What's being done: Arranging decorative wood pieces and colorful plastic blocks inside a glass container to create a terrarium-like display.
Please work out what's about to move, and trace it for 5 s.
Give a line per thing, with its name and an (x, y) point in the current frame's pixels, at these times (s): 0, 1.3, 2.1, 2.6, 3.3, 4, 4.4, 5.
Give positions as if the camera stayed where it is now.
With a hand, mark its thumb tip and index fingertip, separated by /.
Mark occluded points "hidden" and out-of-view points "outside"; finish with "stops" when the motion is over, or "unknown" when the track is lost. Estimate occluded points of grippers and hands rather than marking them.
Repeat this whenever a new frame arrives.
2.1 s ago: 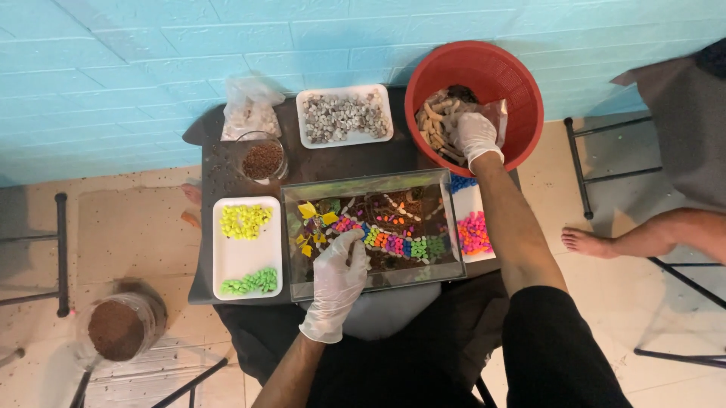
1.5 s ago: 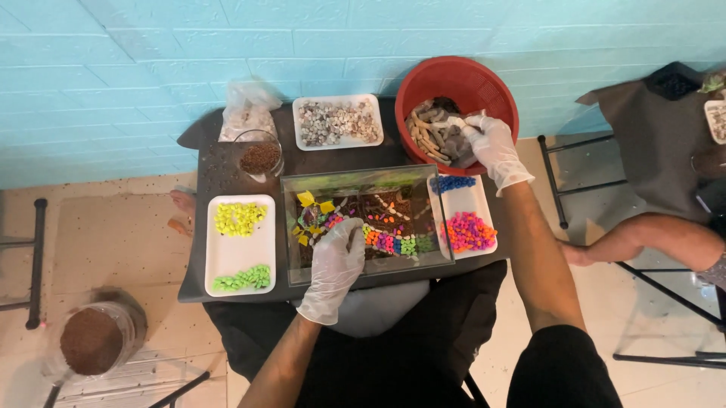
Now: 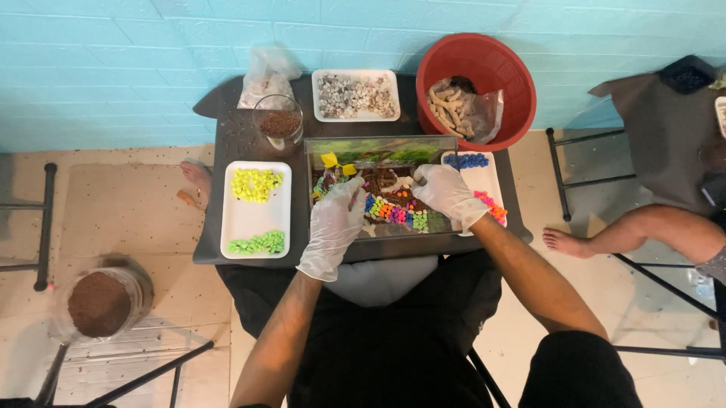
right hand: (409, 189)/(415, 181) (398, 190)/(414, 198) (407, 196)/(413, 193) (406, 197)/(413, 194) (401, 196)/(411, 194) (400, 196)/(410, 194) (396, 193)/(405, 189) (394, 192)/(403, 189)

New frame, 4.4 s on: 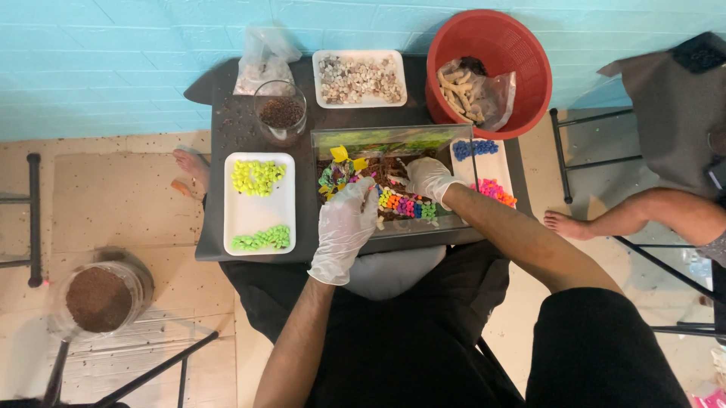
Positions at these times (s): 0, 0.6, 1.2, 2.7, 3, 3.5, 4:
right hand: (404, 184)/(413, 180) (402, 184)/(411, 180) (402, 184)/(409, 181) (402, 181)/(411, 182) (403, 181)/(412, 182) (407, 170)/(412, 170) (440, 157)/(437, 150)

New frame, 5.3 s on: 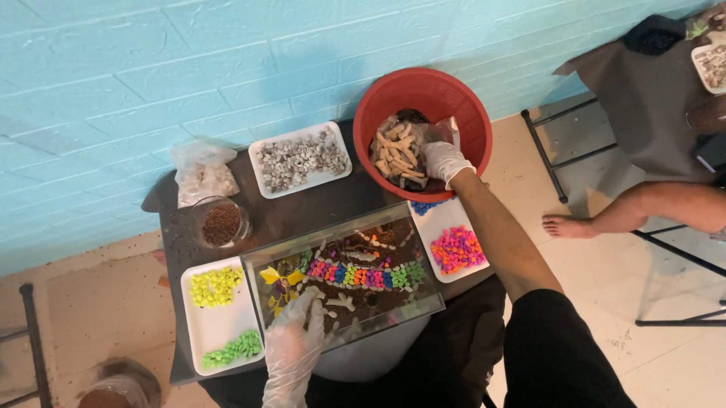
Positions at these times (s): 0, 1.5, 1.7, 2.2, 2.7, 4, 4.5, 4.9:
short pale wood piece: hidden (369, 249) (376, 238) hidden hidden hidden hidden (392, 256)
right hand: (431, 164)/(428, 164) (383, 260)/(380, 258) (393, 253)/(391, 250) (395, 254)/(392, 246) (388, 254)/(387, 240) (381, 246)/(386, 249) (384, 243)/(389, 244) (390, 246)/(392, 244)

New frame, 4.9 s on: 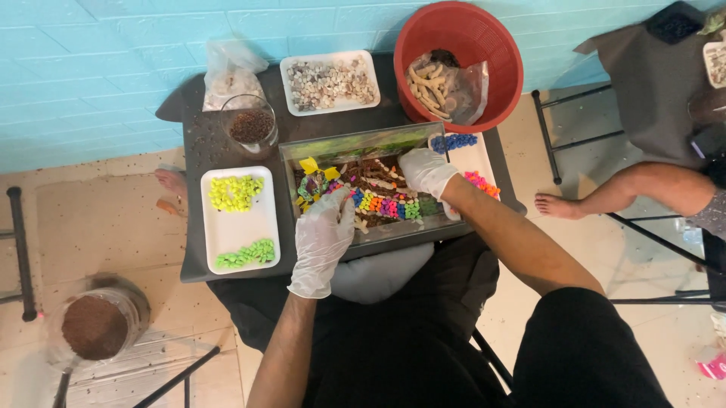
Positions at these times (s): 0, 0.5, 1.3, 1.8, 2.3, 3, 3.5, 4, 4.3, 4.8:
right hand: (410, 176)/(411, 176) (446, 130)/(449, 122) (450, 87)/(446, 85) (462, 59)/(438, 66) (445, 76)/(441, 78) (445, 110)/(442, 105) (443, 106)/(443, 107) (438, 95)/(442, 79) (440, 95)/(432, 94) (438, 100)/(432, 101)

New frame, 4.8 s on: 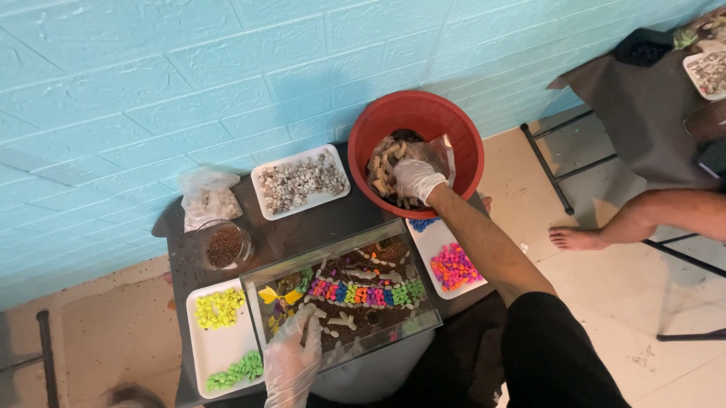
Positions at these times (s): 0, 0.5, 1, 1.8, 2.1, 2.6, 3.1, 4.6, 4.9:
small beige wood piece: hidden (396, 173) (391, 202) (368, 267) (366, 253) (362, 252) (359, 254) (363, 247) (362, 246)
right hand: (407, 182)/(402, 183) (392, 178)/(390, 177) (394, 195)/(383, 194) (372, 276)/(365, 266) (369, 259)/(373, 256) (371, 255)/(377, 254) (366, 253)/(372, 254) (371, 248)/(370, 246) (369, 247)/(369, 246)

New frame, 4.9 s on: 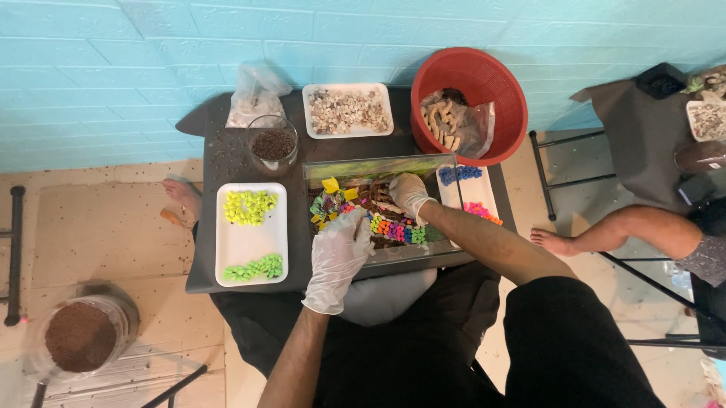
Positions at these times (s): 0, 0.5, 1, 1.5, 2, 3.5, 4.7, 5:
right hand: (391, 190)/(390, 190) (398, 188)/(396, 189) (407, 184)/(402, 187) (440, 185)/(432, 179) (480, 137)/(480, 127) (449, 107)/(445, 105) (455, 111)/(450, 103) (458, 109)/(450, 107)

